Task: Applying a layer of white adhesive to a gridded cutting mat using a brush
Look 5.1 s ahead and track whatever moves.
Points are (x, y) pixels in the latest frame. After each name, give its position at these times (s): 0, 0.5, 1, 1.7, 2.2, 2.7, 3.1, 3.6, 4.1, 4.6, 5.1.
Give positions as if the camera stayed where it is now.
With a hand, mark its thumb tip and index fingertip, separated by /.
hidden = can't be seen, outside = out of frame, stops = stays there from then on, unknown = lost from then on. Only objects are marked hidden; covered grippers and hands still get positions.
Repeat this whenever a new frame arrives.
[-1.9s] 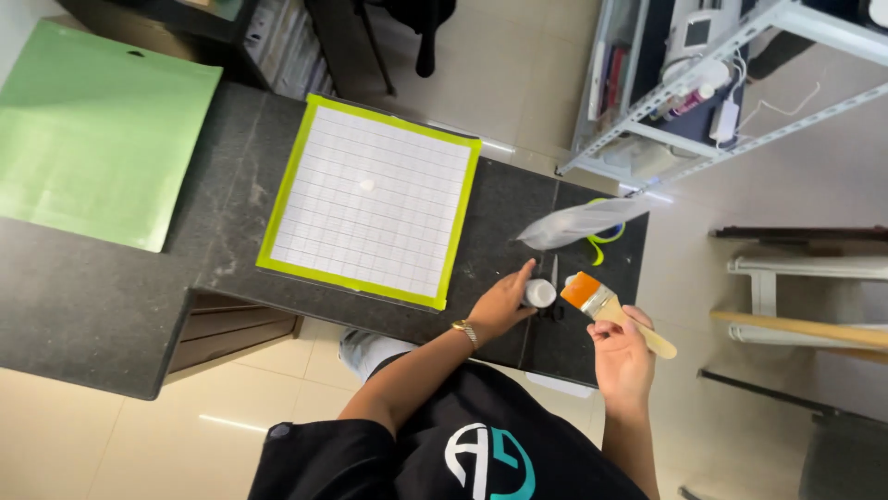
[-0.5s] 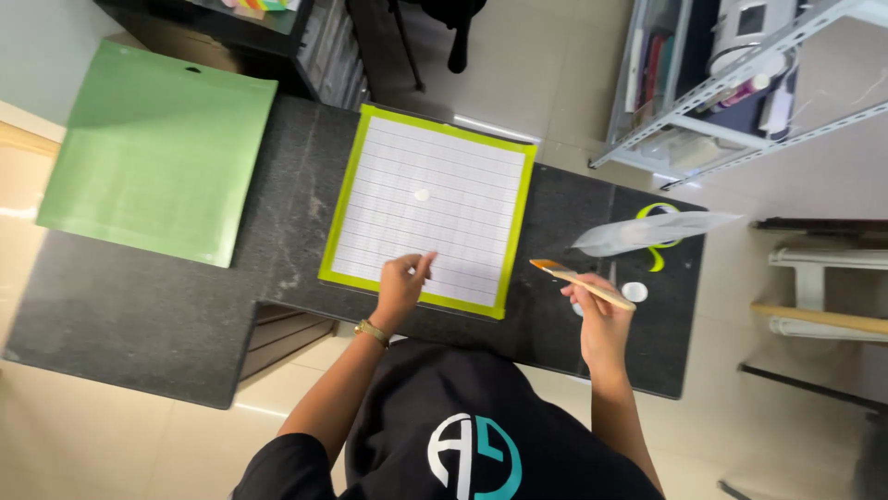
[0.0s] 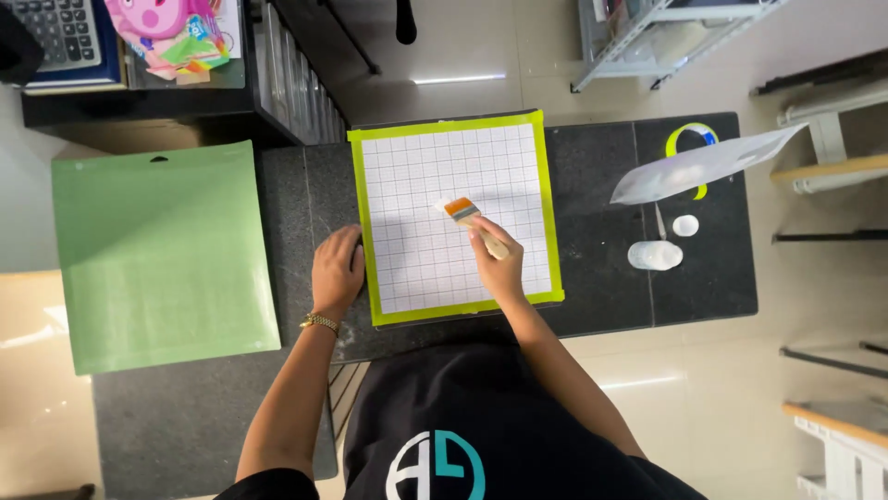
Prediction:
flat wooden brush with orange bristles: (476, 226) (481, 255) (508, 258) (396, 184) (416, 160) (382, 158) (465, 165) (535, 175) (377, 179) (384, 233) (399, 320)
left hand: (360, 245)/(362, 228) (365, 253)/(368, 234) (365, 252)/(368, 230) (352, 263)/(356, 234) (351, 263)/(356, 234) (350, 261)/(355, 232) stops
right hand: (468, 233)/(471, 218) (473, 265)/(474, 249) (508, 251)/(507, 249) (389, 180)/(391, 177) (411, 156)/(412, 155) (373, 155)/(373, 154) (461, 161)/(462, 160) (524, 166)/(533, 174) (363, 165)/(368, 185) (372, 227)/(381, 248) (390, 320)/(398, 328)

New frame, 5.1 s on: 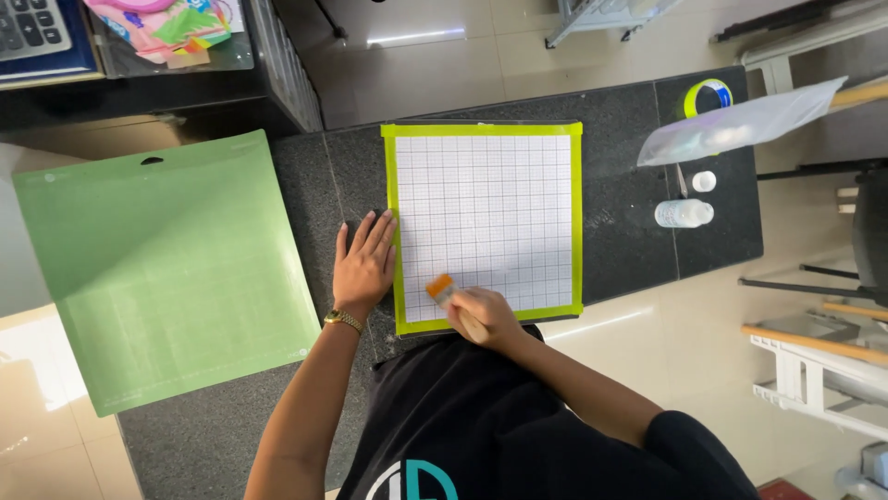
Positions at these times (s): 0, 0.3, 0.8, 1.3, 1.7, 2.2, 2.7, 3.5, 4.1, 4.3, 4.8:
flat wooden brush with orange bristles: (457, 307) (473, 283) (587, 289) (528, 298) (527, 268) (543, 250) (581, 222) (460, 213) (441, 206) (537, 176) (485, 257)
right hand: (447, 308)/(457, 316) (461, 282)/(462, 286) (577, 288)/(572, 284) (515, 301)/(515, 302) (514, 266)/(509, 268) (534, 250)/(527, 253) (569, 223)/(569, 222) (451, 217)/(446, 218) (434, 209)/(428, 207) (521, 178)/(519, 173) (477, 260)/(475, 261)

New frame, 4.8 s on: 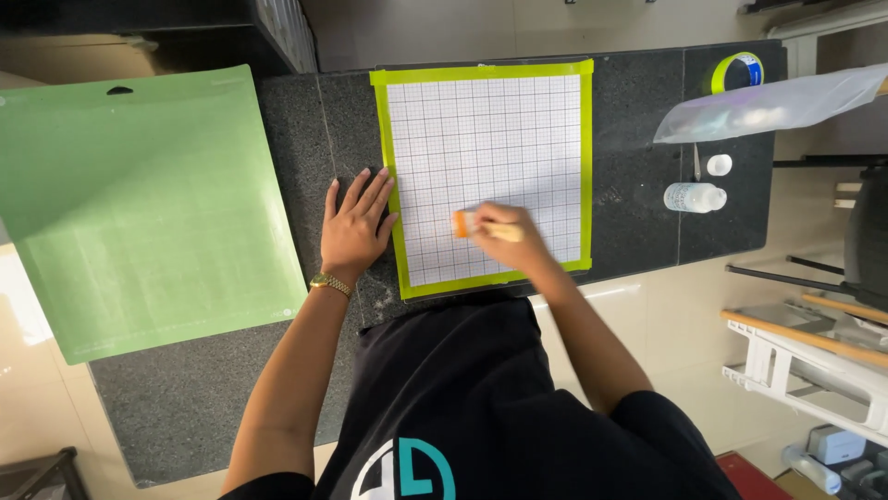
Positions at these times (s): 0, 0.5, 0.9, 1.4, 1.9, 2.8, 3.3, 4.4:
flat wooden brush with orange bristles: (487, 228) (458, 273) (443, 288) (607, 254) (610, 107) (571, 140) (608, 176) (570, 100)
left hand: (395, 214)/(392, 179) (396, 213)/(394, 178) (400, 212)/(395, 177) (399, 212)/(395, 177) (431, 107)/(432, 96) (535, 60)/(538, 63) (540, 60)/(542, 59) (544, 63)/(542, 63)
right hand: (478, 230)/(477, 231) (445, 280)/(446, 276) (431, 291)/(433, 290) (594, 252)/(592, 248) (599, 93)/(604, 100) (570, 130)/(569, 134) (603, 160)/(601, 186) (570, 100)/(559, 93)

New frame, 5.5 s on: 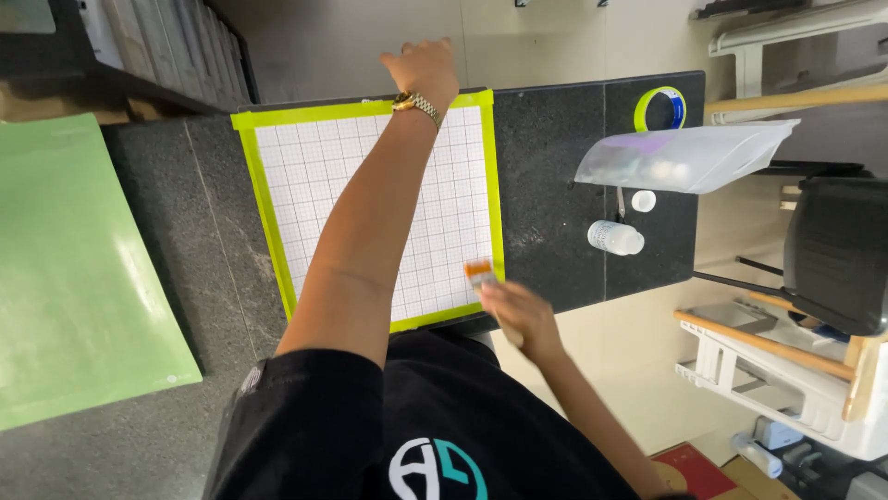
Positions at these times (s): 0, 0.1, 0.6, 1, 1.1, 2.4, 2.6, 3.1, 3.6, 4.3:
flat wooden brush with orange bristles: (494, 299) (497, 334) (557, 310) (527, 297) (524, 298) (410, 307) (510, 284) (379, 271) (376, 154) (424, 149)
right hand: (491, 304)/(482, 290) (496, 339)/(484, 326) (543, 307)/(547, 299) (516, 287)/(516, 290) (514, 287)/(516, 289) (408, 304)/(410, 302) (502, 274)/(500, 283) (380, 278)/(375, 272) (374, 162)/(377, 168) (421, 150)/(436, 156)

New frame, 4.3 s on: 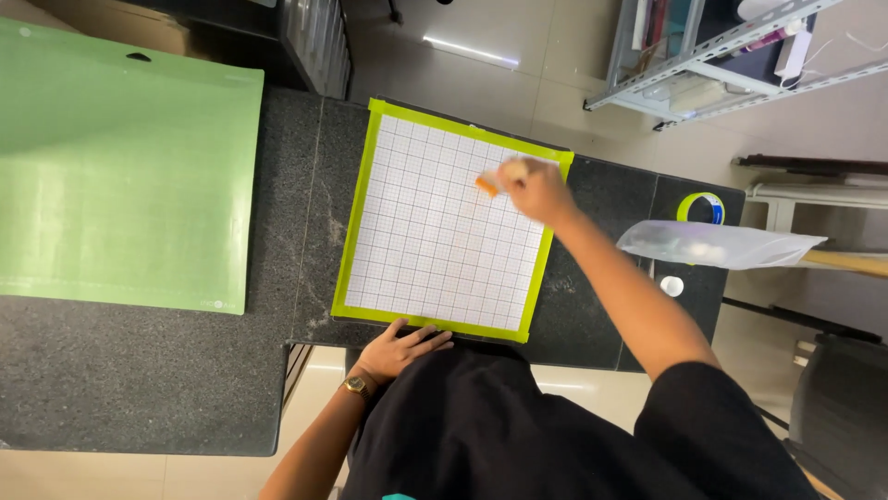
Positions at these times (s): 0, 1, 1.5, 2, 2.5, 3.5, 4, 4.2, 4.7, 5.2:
flat wooden brush with orange bristles: (501, 176) (589, 146) (522, 159) (574, 184) (550, 251) (527, 314) (379, 302) (370, 295) (431, 134) (420, 170)
left hand: (434, 352)/(453, 339) (435, 351)/(454, 340) (435, 350)/(453, 339) (434, 350)/(454, 339) (435, 353)/(455, 339) (414, 354)/(432, 341) (360, 346)/(363, 317) (353, 338)/(364, 316) stops
right hand: (498, 177)/(509, 186) (593, 136)/(589, 146) (529, 150)/(525, 154) (560, 182)/(564, 190) (536, 254)/(539, 256) (523, 314)/(518, 309) (378, 303)/(379, 301) (366, 291)/(371, 293) (425, 138)/(425, 137) (421, 174)/(416, 175)

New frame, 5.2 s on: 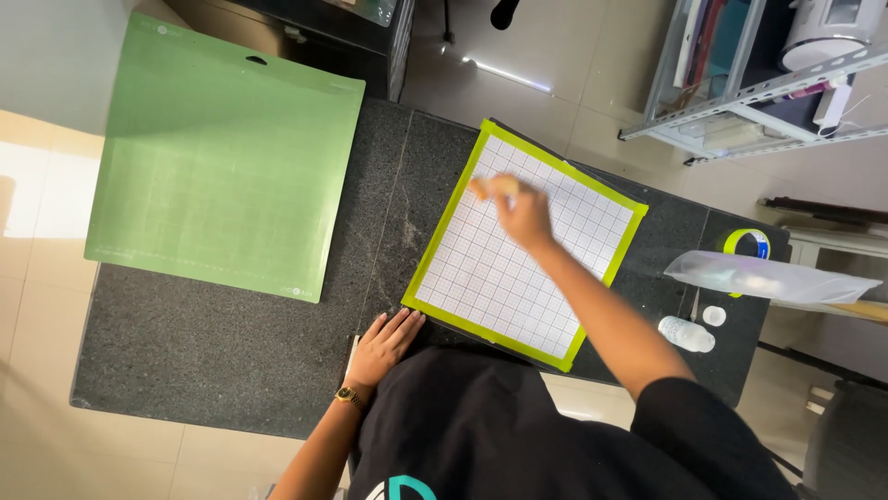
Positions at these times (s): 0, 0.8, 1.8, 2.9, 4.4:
flat wooden brush with orange bristles: (494, 186) (514, 158) (516, 190) (485, 325) (613, 382)
left hand: (408, 337)/(422, 320) (406, 338)/(423, 321) (402, 336)/(419, 316) (425, 347)/(440, 324) (432, 343)/(443, 323)
right hand: (495, 191)/(490, 191) (507, 159)/(504, 160) (507, 194)/(498, 186) (493, 317)/(484, 322) (614, 382)/(619, 382)

